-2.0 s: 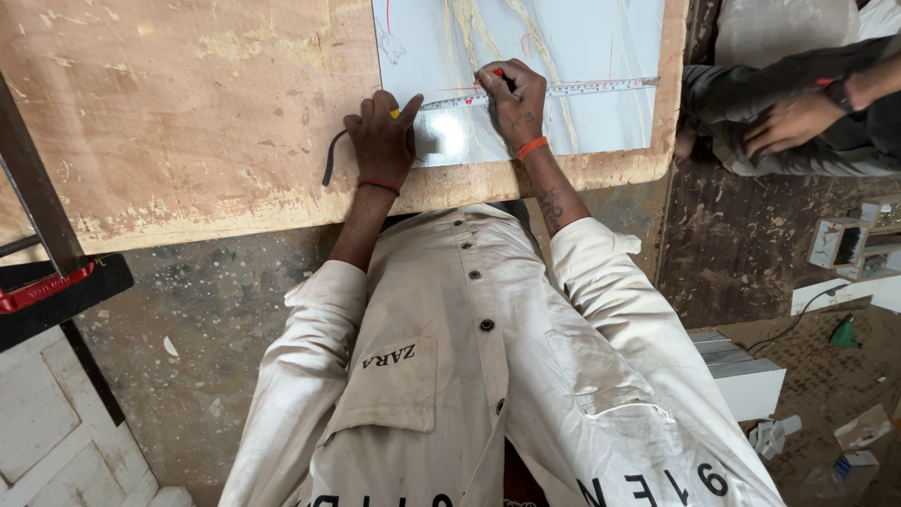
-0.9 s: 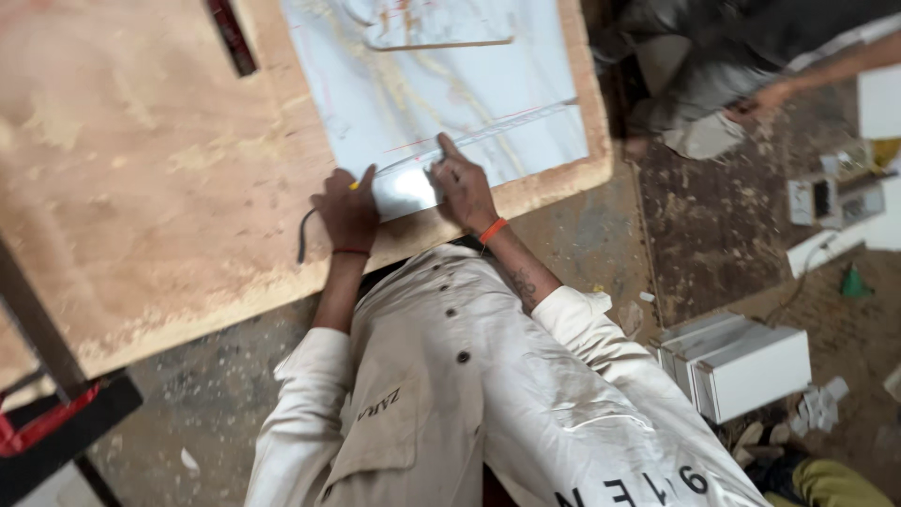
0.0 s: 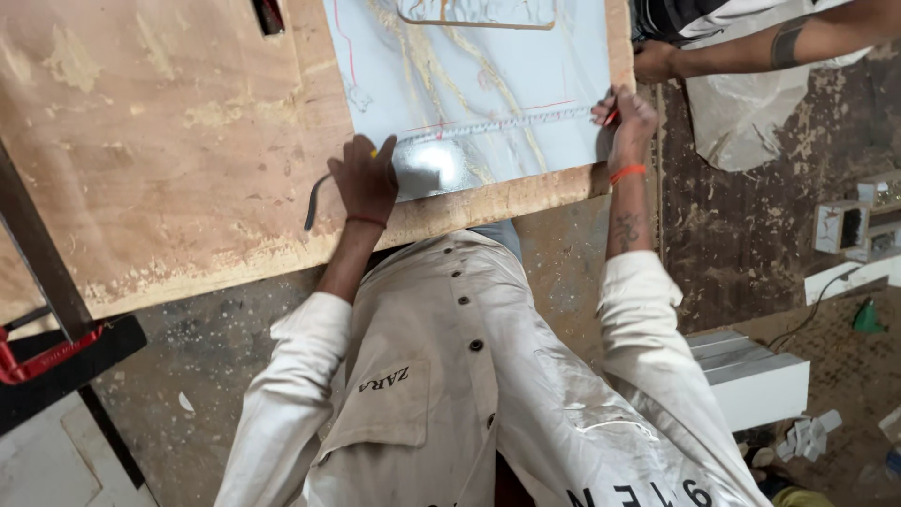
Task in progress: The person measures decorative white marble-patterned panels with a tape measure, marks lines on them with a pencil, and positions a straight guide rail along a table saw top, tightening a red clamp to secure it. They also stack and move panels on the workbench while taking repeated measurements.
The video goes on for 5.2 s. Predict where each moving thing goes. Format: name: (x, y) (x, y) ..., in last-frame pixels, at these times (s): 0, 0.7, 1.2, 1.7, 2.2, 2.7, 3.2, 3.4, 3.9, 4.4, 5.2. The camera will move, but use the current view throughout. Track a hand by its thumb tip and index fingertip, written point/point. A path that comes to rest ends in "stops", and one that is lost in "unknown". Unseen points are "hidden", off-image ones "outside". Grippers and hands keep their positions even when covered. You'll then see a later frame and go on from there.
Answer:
yellow tape measure: (373, 155) (367, 139) (364, 136) outside outside outside outside outside outside outside (357, 54)
red pencil: (611, 115) (462, 129) (546, 89) outside (485, 23) outside outside outside outside outside outside
small scalloped marble-patterned panel: (476, 11) (476, 11) (476, 11) outside (479, 104) (481, 116) stops
left hand: (384, 159)/(393, 138) (377, 139)/(389, 120) (378, 136)/(379, 138) outside outside outside outside outside outside outside (352, 2)/(373, 18)
right hand: (625, 75)/(607, 79) (460, 102)/(451, 118) (532, 98)/(527, 90) outside (451, 72)/(474, 4) outside outside outside outside outside outside

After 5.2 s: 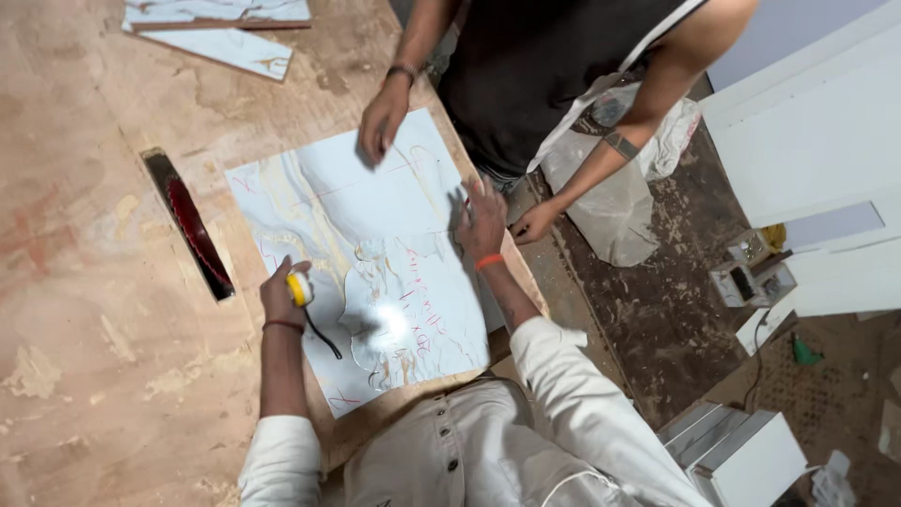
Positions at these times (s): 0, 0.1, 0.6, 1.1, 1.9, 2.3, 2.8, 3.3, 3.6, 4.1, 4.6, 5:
yellow tape measure: (298, 287) (295, 285) (359, 208) (401, 185) (349, 53) hidden hidden hidden hidden hidden hidden hidden
red pencil: (466, 204) (472, 223) (453, 205) (442, 188) (427, 146) hidden hidden hidden hidden hidden hidden hidden
small scalloped marble-patterned panel: (412, 310) (412, 310) (412, 310) (412, 310) (416, 311) (413, 308) (429, 316) (423, 348) (402, 276) (359, 93) (352, 104) (281, 316)
left hand: (288, 254)/(308, 259) (288, 256)/(302, 260) (371, 204)/(356, 195) (402, 196)/(401, 189) (388, 350)/(362, 336) (377, 339)/(334, 327) (386, 348)/(354, 331) (360, 374)/(340, 362) (330, 309)/(344, 327) (343, 375)/(338, 365) (379, 390)/(369, 379) (311, 408)/(291, 386)
right hand: (465, 205)/(468, 178) (469, 227)/(472, 202) (452, 190)/(444, 200) (440, 193)/(437, 196) (425, 156)/(421, 159) (424, 170)/(421, 167) (472, 277)/(483, 248) (498, 300)/(504, 286) (470, 306)/(461, 295) (392, 118)/(382, 124) (408, 179)/(399, 189) (423, 317)/(394, 296)

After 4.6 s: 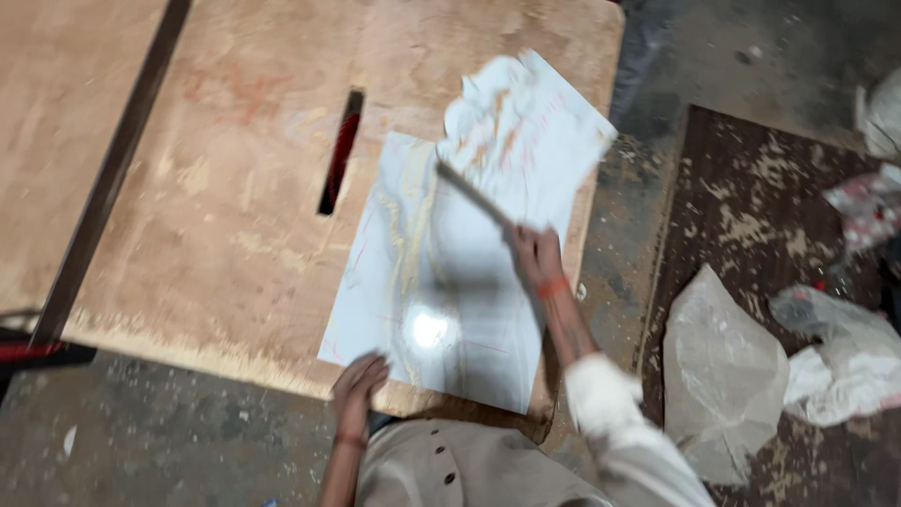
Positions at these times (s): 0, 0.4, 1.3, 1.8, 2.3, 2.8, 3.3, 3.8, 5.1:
large rectangular marble-patterned panel: (439, 275) (439, 275) (439, 275) (462, 254) (403, 255) (10, 68) outside stops
small scalloped marble-patterned panel: (524, 141) (354, 256) hidden hidden hidden outside stops
red C-clamp: (25, 352) (25, 352) (25, 352) (25, 352) (25, 352) (25, 352) (37, 347) (79, 326) (99, 331)
left hand: (373, 368)/(375, 354) (313, 337)/(316, 311) (226, 297)/(250, 281) (370, 331)/(370, 320) (286, 297)/(285, 296) outside (55, 350)/(59, 341) (111, 365)/(126, 352) (106, 341)/(110, 333)
right hand: (526, 228)/(512, 231) (443, 343)/(438, 309) (495, 379)/(545, 391) (525, 348)/(546, 356) (506, 373)/(505, 357) (134, 143)/(139, 132) (29, 337)/(41, 323) (48, 383)/(37, 369) outside

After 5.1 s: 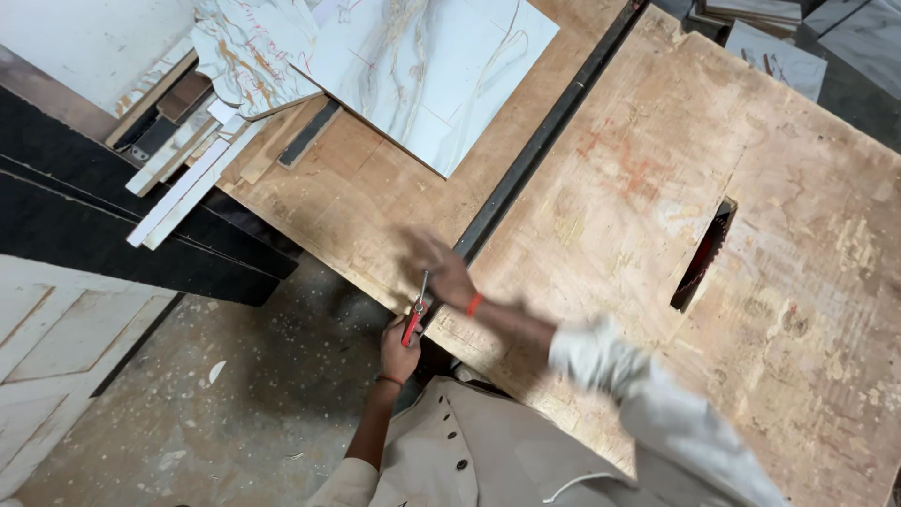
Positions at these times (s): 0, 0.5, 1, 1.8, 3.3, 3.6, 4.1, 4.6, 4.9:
red C-clamp: (412, 325) (407, 333) (419, 351) (409, 218) stops
long dark metal guide rail: (549, 130) (549, 130) (549, 130) (545, 146) (588, 253) (658, 275) (671, 244) (664, 240) (672, 239)
left hand: (409, 335)/(416, 330) (413, 343)/(416, 346) (423, 382)/(427, 372) (466, 274)/(469, 240) (487, 397)/(497, 357) (510, 437)/(518, 404) (555, 365)/(570, 333) (573, 351)/(588, 321) (577, 356)/(592, 324)
right hand: (412, 290)/(409, 274) (474, 336)/(450, 340) (443, 325)/(448, 304) (579, 394)/(575, 382) (538, 356)/(567, 341) (547, 360)/(580, 334) (593, 325)/(597, 303) (875, 172)/(816, 154) (873, 167)/(819, 157)

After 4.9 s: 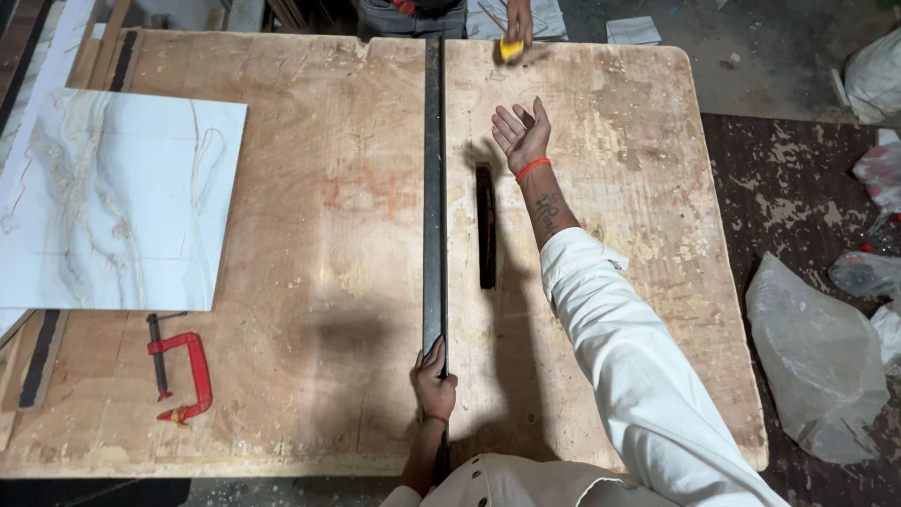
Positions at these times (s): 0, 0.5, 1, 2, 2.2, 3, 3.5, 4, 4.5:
yellow tape measure: (510, 49) (528, 158) (547, 338) (572, 345) (569, 335) (644, 274) (636, 265) stops
long dark metal guide rail: (434, 239) (433, 222) (437, 259) (437, 259) (437, 259) (434, 279) (427, 281) (428, 287) (429, 291)
left hand: (449, 376)/(444, 339) (444, 389)/(439, 348) (482, 370)/(481, 354) (539, 346)/(541, 342) (514, 330)/(517, 326) (440, 417)/(437, 380) (435, 404)/(429, 372) (436, 416)/(428, 379) (435, 407)/(430, 369)
right hand: (540, 87)/(511, 95) (508, 161)/(509, 138) (554, 310)/(543, 320) (571, 337)/(577, 341) (566, 344)/(562, 329) (613, 269)/(623, 264) (606, 263)/(620, 260) stops

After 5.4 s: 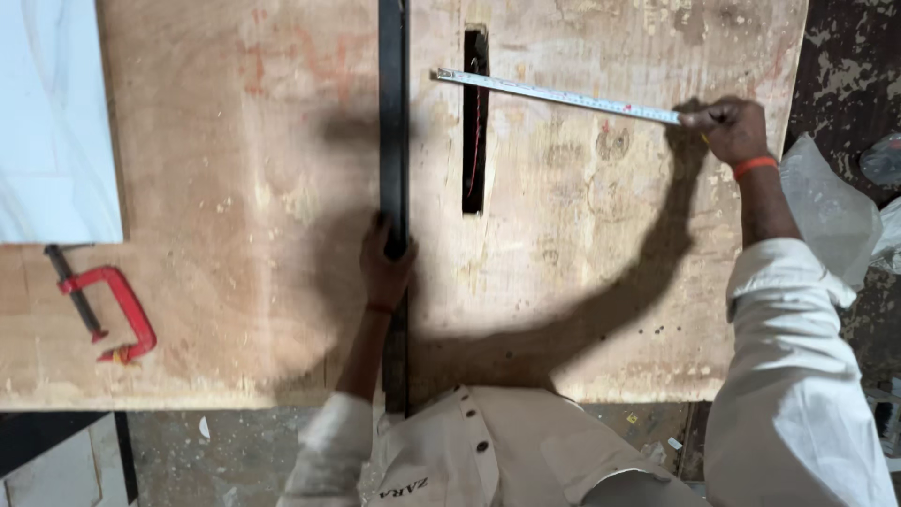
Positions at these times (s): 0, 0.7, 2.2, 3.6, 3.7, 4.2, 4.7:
yellow tape measure: (718, 120) (679, 77) (660, 179) (670, 178) (697, 152) (681, 80) (678, 89)
long dark metal guide rail: (394, 169) (392, 171) (395, 204) (395, 201) (394, 190) (401, 202) (401, 203)
left hand: (414, 238)/(389, 213) (406, 102)/(392, 99) (408, 387)/(398, 386) (413, 384)/(393, 371) (411, 345)/(384, 326) (405, 93)/(389, 63) (403, 91)/(390, 83)
right hand: (669, 108)/(677, 112) (639, 78)/(645, 74) (620, 172)/(630, 165) (633, 168)/(646, 173) (651, 144)/(662, 151) (635, 82)/(648, 82) (635, 90)/(647, 87)

